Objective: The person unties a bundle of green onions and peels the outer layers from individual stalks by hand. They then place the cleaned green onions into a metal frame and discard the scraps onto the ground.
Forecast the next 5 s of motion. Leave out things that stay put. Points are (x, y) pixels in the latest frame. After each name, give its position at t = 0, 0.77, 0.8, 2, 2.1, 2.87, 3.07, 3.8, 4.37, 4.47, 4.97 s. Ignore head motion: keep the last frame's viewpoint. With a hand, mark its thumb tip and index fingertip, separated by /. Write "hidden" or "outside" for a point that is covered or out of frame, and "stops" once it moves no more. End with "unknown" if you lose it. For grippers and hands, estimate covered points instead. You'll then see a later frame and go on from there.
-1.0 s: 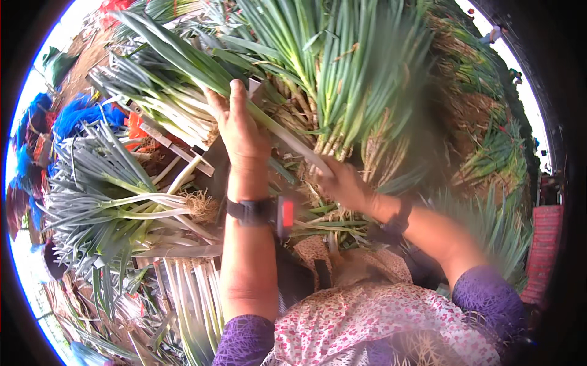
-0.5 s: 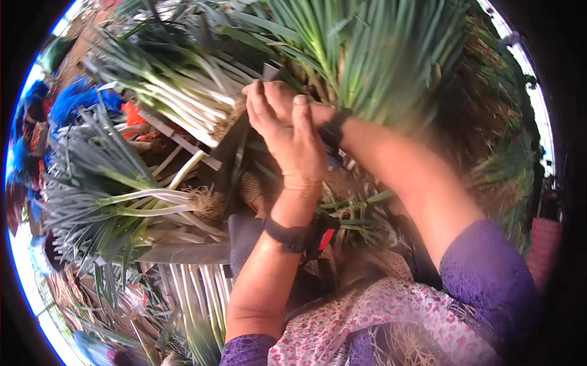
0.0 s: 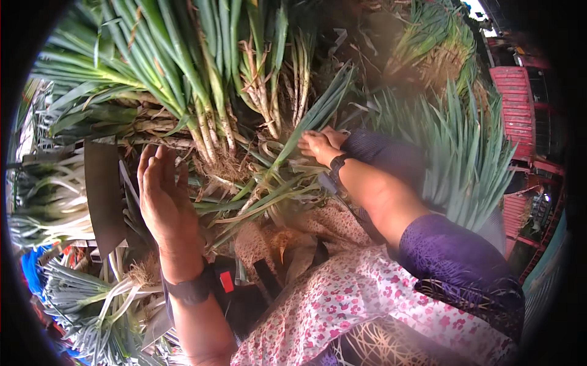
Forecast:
thick leafy green onion: (303, 64) (303, 64) (303, 64) (303, 64) (303, 64) (303, 64) (303, 64) (309, 78) (310, 72) (323, 68) (345, 59)
left hand: (150, 162)/(149, 145) (210, 122)/(216, 115) (216, 128)/(221, 118) outside outside (88, 172)/(111, 151) (163, 341)/(149, 335) outside/(133, 363) outside outside outside
right hand: (302, 133)/(301, 133) (265, 108)/(261, 114) (258, 125)/(256, 131) (256, 232)/(252, 227) (261, 220)/(256, 213) (299, 145)/(300, 148) (295, 127)/(297, 133) (290, 100)/(285, 93) (294, 93)/(297, 92) (304, 90)/(304, 88) (316, 92)/(315, 73)

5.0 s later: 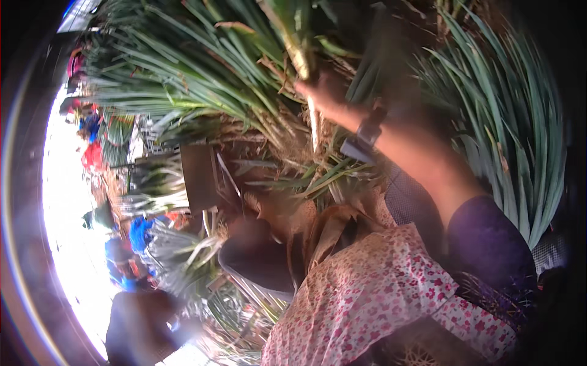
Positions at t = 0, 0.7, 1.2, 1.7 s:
thick leafy green onion: (297, 50) (255, 94) (179, 195) (183, 202)
left hand: (196, 319)/(190, 302) (261, 131)/(270, 122) (202, 162)/(217, 144) (208, 174)/(207, 162)
right hand: (293, 83)/(302, 66) (309, 151)/(313, 141) (242, 175)/(249, 179) (221, 174)/(221, 173)

